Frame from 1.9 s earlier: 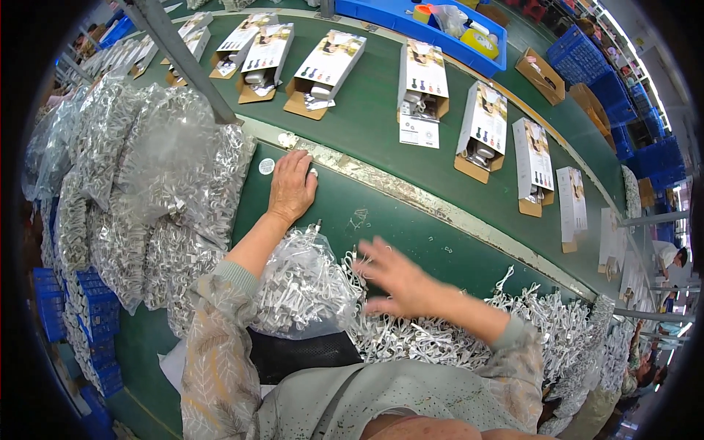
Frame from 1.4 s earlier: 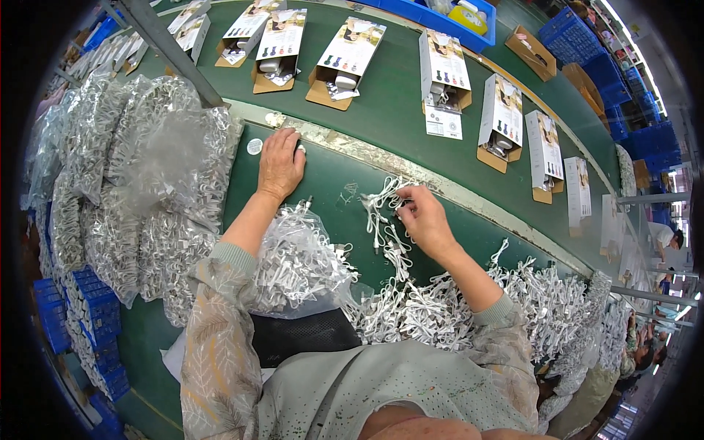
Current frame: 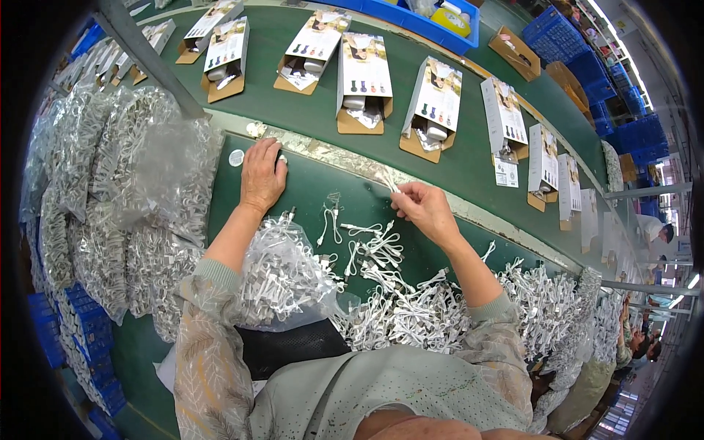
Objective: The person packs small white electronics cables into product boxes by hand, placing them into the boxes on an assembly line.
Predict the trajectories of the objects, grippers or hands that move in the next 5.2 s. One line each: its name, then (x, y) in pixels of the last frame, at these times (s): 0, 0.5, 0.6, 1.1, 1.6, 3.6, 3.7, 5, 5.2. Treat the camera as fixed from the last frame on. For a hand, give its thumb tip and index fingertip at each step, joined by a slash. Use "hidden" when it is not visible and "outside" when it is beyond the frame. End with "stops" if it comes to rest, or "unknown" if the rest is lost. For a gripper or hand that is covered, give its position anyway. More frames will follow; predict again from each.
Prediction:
bundled white cable: (382, 240) (382, 240) (382, 240) (383, 115) (394, 98) hidden hidden hidden hidden
bundled white cable: (361, 229) (361, 229) (361, 229) (361, 229) (335, 215) hidden hidden hidden hidden
bundled white cable: hidden hidden hidden hidden hidden (352, 245) (339, 230) (281, 138) (285, 95)
left hand: (280, 161)/(279, 144) (276, 157)/(276, 139) (275, 156)/(275, 138) (263, 158)/(263, 141) unknown
right hand: (395, 196)/(394, 196) (390, 172)/(389, 153) (390, 225)/(382, 209) (386, 126)/(387, 136) (363, 209)/(360, 195) (354, 266)/(369, 249) (342, 248)/(354, 237) (286, 155)/(288, 162) (284, 108)/(284, 111)

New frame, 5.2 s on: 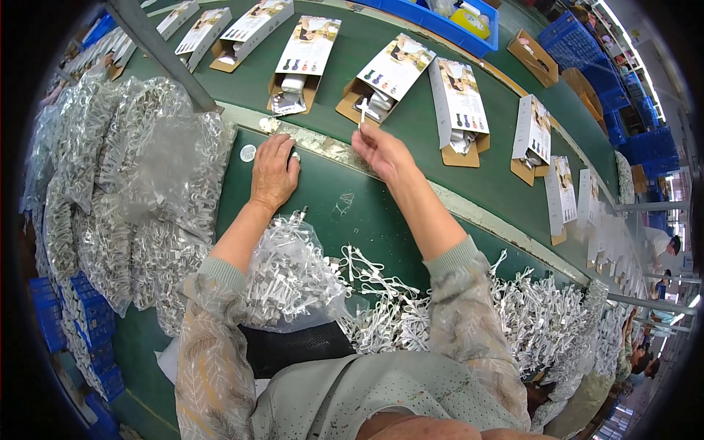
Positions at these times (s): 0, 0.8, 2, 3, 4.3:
bundled white cable: hidden (360, 231) (333, 170) (339, 120) hidden
left hand: (292, 159)/(292, 142) (283, 156)/(282, 137) (269, 149)/(269, 131) (254, 148)/(254, 131) (315, 240)/(314, 228)
right hand: (362, 126)/(360, 129) (367, 215)/(375, 214) (353, 168)/(356, 171) (342, 140)/(346, 145) (381, 369)/(363, 366)

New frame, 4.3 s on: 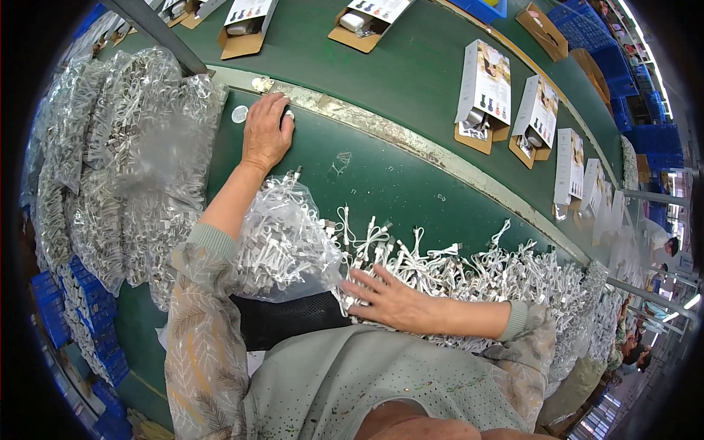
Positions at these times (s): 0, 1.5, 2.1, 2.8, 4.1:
bundled white cable: hidden hidden hidden (424, 143) (430, 109)
left hand: (286, 116)/(286, 98) (348, 65)/(350, 44) (340, 73)/(342, 54) (315, 87)/(318, 69) (325, 67)/(329, 45)
right hand: (380, 312)/(352, 306) (516, 111)/(516, 106) (486, 146)/(491, 147) (436, 157)/(423, 143) (471, 99)/(470, 82)

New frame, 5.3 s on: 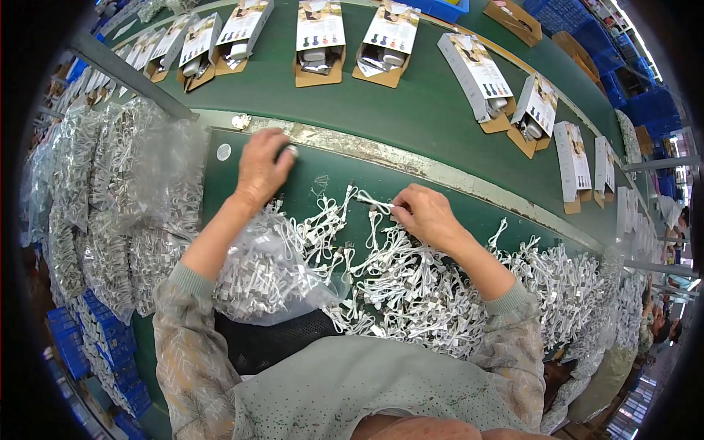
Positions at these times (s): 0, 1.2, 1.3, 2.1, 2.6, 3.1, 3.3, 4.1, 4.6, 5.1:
bundled white cable: (373, 202) (467, 161) (454, 159) (425, 73) hidden hidden hidden hidden hidden hidden
bundled white cable: hidden hidden hidden (406, 152) (385, 100) (377, 87) (374, 52) hidden hidden hidden
bundled white cable: hidden hidden hidden hidden (397, 156) (450, 76) (451, 79) hidden hidden hidden
bundled white cable: hidden hidden hidden hidden hidden hidden hidden (380, 70) (314, 60) (328, 37)
bundled white cable: hidden hidden hidden hidden hidden hidden hidden (380, 99) (372, 48) (381, 53)
left hand: (290, 154)/(286, 145) (471, 160)/(473, 135) (437, 169)/(441, 153) (392, 155)/(388, 156) (380, 106)/(376, 112) (371, 91)/(367, 97) (369, 63)/(367, 68) (372, 80)/(366, 78) (309, 67)/(303, 70) (329, 45)/(325, 44)
right hand: (396, 210)/(400, 203) (477, 172)/(476, 162) (464, 163)/(464, 159) (424, 83)/(422, 88) (409, 146)/(403, 136) (454, 83)/(458, 86) (444, 91)/(451, 85) (389, 93)/(390, 95) (385, 55)/(386, 53) (379, 86)/(380, 78)

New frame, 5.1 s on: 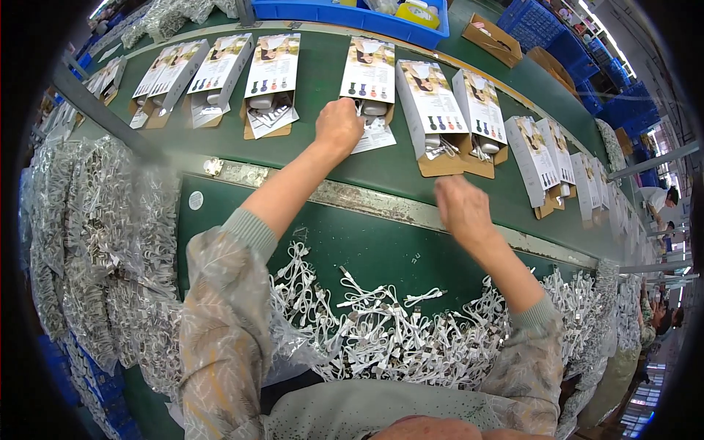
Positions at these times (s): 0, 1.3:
left hand: (360, 121)/(353, 119) (240, 126)/(233, 128)
right hand: (440, 201)/(440, 188) (334, 127)/(337, 128)

